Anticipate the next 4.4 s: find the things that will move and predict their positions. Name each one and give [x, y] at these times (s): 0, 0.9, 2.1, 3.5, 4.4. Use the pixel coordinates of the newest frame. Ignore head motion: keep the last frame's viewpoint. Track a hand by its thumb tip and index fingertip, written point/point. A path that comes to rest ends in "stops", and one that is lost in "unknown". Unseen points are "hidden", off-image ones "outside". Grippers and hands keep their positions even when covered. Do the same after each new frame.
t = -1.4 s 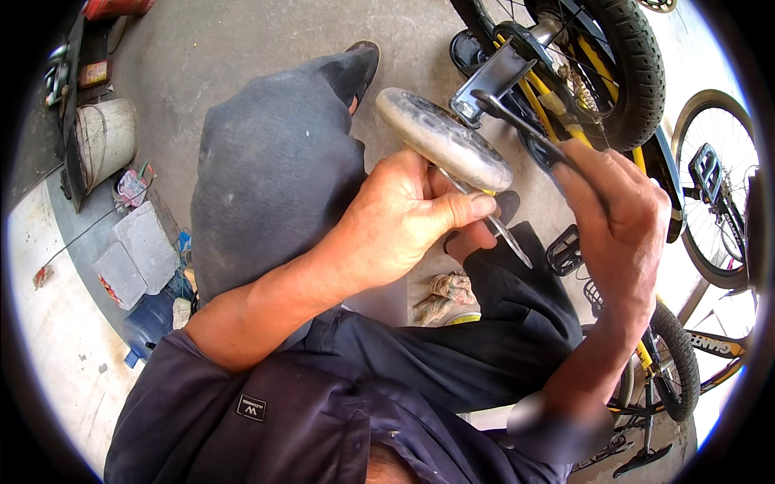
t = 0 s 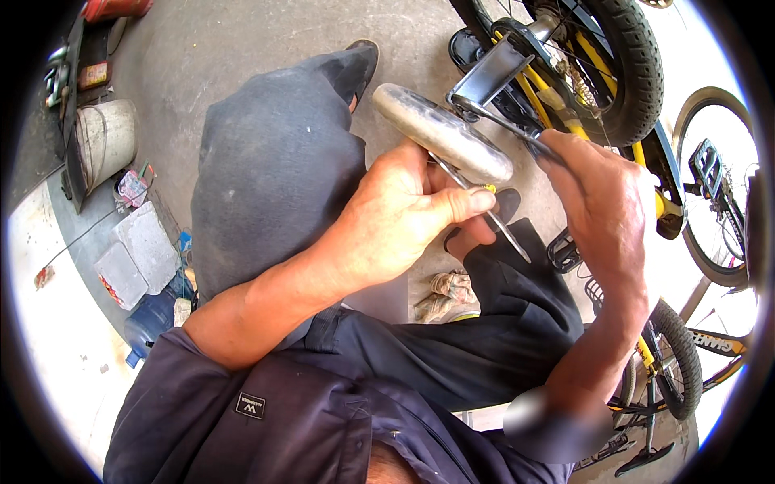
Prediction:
dark open-end wrench: [511, 127] [554, 102] [509, 123] [525, 117] [514, 122]
flat silver multi-hole spanner: [484, 209] [488, 213] [495, 217] [501, 200] [497, 201]
left hand: [485, 195]/[485, 169] [486, 195]/[488, 177] [486, 197]/[490, 177] [501, 184]/[497, 170] [491, 187]/[495, 171]
right hand: [549, 166]/[552, 145] [562, 134]/[561, 113] [548, 161]/[544, 135] [556, 151]/[551, 127] [547, 150]/[539, 123]

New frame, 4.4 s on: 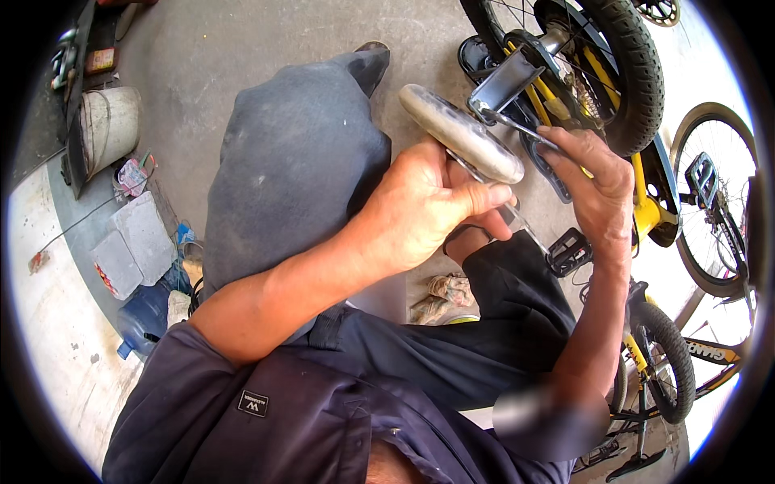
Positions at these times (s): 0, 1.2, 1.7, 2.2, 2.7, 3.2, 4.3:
dark open-end wrench: [523, 129] [523, 132] [569, 134] [533, 129] [526, 135] [515, 127] [519, 136]
left hand: [502, 189]/[505, 175] [497, 189]/[495, 172] [491, 190]/[494, 170] [495, 191]/[496, 173] [501, 194]/[504, 181] [501, 194]/[502, 179] [494, 188]/[494, 160]
right hand: [553, 158]/[547, 132] [560, 184]/[561, 151] [597, 175]/[601, 151] [565, 168]/[561, 140] [560, 167]/[551, 139] [543, 148]/[532, 120] [551, 185]/[543, 150]

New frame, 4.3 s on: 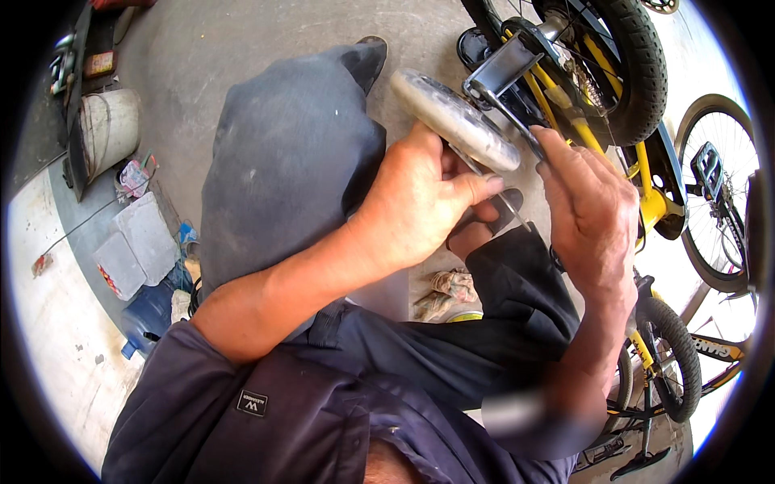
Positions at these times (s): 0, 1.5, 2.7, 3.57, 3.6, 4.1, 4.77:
dark open-end wrench: [518, 125] [574, 110] [581, 121] [541, 152] [542, 151] [550, 150] [545, 147]
flat silver multi-hole spanner: [496, 194] [483, 179] [486, 185] [489, 185] [488, 185] [494, 182] [497, 171]
whitish training wheel: [455, 120] [465, 106] stops
left hand: [493, 179]/[493, 150] [481, 158]/[481, 159] [479, 160]/[488, 165] [475, 156]/[489, 169] [474, 155]/[488, 171] [460, 160]/[477, 155] [472, 160]/[467, 126]
right hand: [552, 175]/[543, 139] [580, 155]/[586, 125] [546, 137]/[543, 142] [510, 185]/[505, 186] [510, 184]/[506, 187] [530, 181]/[521, 183] [519, 171]/[514, 171]

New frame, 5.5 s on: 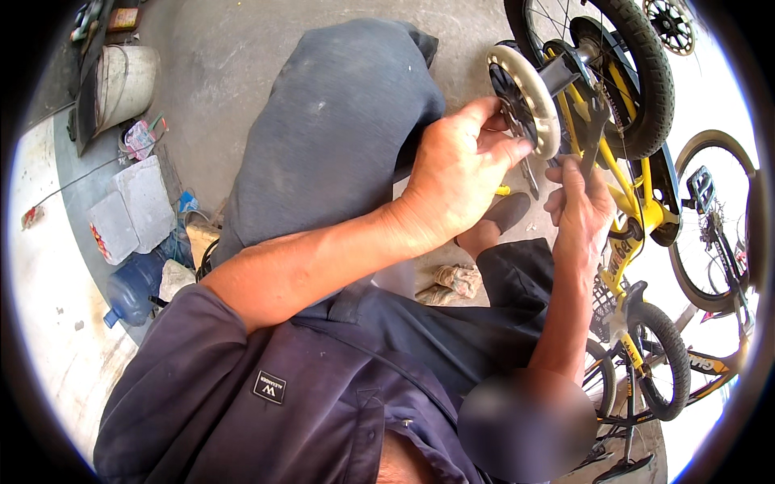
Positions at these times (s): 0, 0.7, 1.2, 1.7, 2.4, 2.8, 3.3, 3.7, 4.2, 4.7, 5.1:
dark open-end wrench: [593, 139] [585, 131] [597, 123] [687, 216] [647, 251] hidden hidden hidden hidden hidden hidden
flat silver multi-hole spanner: [523, 157] [527, 162] [516, 148] [519, 157] [516, 157] [517, 156] [515, 162] [514, 156] [528, 122] [528, 111] [541, 121]
whitish training wheel: [523, 100] [525, 101] [514, 104] [508, 100] [496, 95] [494, 94] [491, 96] [494, 89] [510, 57] [507, 50] [524, 58]
yellow children's bicycle: [645, 212] [645, 212] [645, 212] [642, 213] [636, 209] [640, 212] [640, 212] [632, 207] [626, 205] [622, 198] [631, 209]
left hand: [525, 144]/[520, 120] [525, 144]/[517, 123] [517, 143]/[511, 118] [510, 137]/[501, 109] [494, 127]/[491, 107] [495, 123]/[491, 105] [487, 126]/[486, 106] [488, 114]/[491, 97] [505, 78]/[508, 73] [507, 73]/[504, 62] [523, 80]/[521, 72]
right hand: [570, 161]/[562, 158] [560, 155]/[554, 148] [586, 157]/[579, 154] [675, 214]/[664, 218] [638, 246]/[632, 244] [609, 252]/[594, 257] [591, 223]/[593, 216] [593, 222]/[597, 221] [589, 229]/[600, 222] [562, 207]/[552, 199] [583, 172]/[577, 159]

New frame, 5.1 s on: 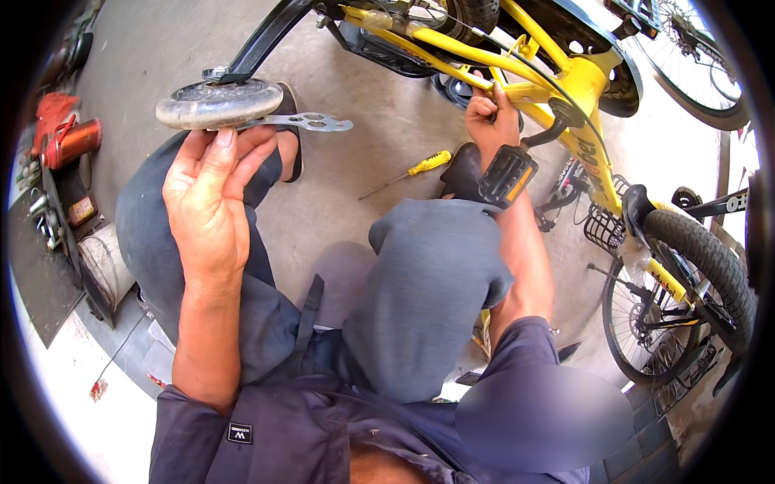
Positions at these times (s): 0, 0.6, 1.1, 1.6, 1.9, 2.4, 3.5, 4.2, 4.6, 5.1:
dark open-end wrench: hidden hidden hidden [553, 237] [565, 284] [639, 239] [333, 107] [355, 148] [334, 160] [329, 155]
flat silver multi-hole spanner: [299, 121] [303, 166] [324, 203] [324, 194] [330, 179] [321, 211] [327, 227] [294, 246] stops
whitish training wheel: [219, 103] [221, 155] [253, 192] [269, 163] [269, 150] [262, 173] [283, 174] [255, 201] stops
yellow children's bicycle: [581, 82] [580, 98] [558, 101] stops
left hand: [219, 130]/[236, 109] [228, 187]/[234, 157] [266, 216]/[266, 185] [286, 185]/[297, 172] [285, 173]/[299, 158] [273, 196]/[292, 183] [293, 212]/[304, 205] [263, 235]/[276, 197] [270, 240]/[269, 202] [270, 240]/[268, 206]
right hand: [498, 83]/[483, 75] [495, 92]/[479, 88] [495, 143]/[481, 145] [542, 252]/[533, 248] [542, 280]/[536, 271] [599, 256]/[603, 232] [356, 133]/[364, 105] [375, 161]/[372, 137] [357, 170]/[350, 144] [355, 151]/[336, 138]

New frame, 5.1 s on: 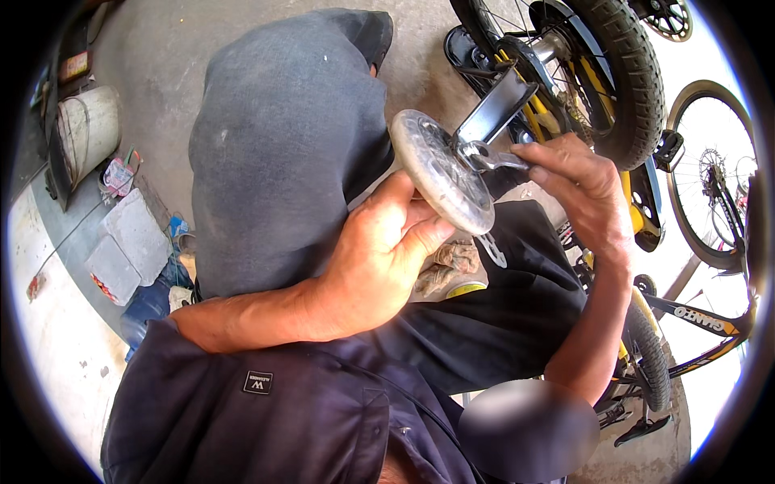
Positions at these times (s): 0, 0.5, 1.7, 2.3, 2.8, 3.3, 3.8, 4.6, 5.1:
dark open-end wrench: [506, 160] [504, 159] [516, 152] [509, 154] [564, 171] [512, 151] [503, 141] [501, 151] [536, 172]
flat silver multi-hole spanner: [484, 240] [487, 238] [490, 228] [484, 224] [482, 218] [478, 224] [480, 230] [480, 222] [485, 218]
whitish training wheel: [442, 171] [442, 169] [464, 160] [461, 156] [460, 153] [446, 155] [445, 159] [445, 154] [464, 153]
left hand: [449, 218]/[456, 181] [451, 216]/[458, 171] [469, 210]/[464, 174] [463, 202]/[456, 172] [466, 207]/[463, 162] [459, 210]/[456, 148] [464, 213]/[461, 166] [458, 204]/[448, 142] [470, 207]/[467, 158]
right hand: [533, 175]/[522, 153] [535, 175]/[526, 152] [544, 175]/[531, 149] [545, 191]/[538, 164] [590, 214]/[587, 184] [544, 173]/[532, 151] [533, 157]/[519, 134] [539, 182]/[532, 157] [576, 198]/[572, 172]

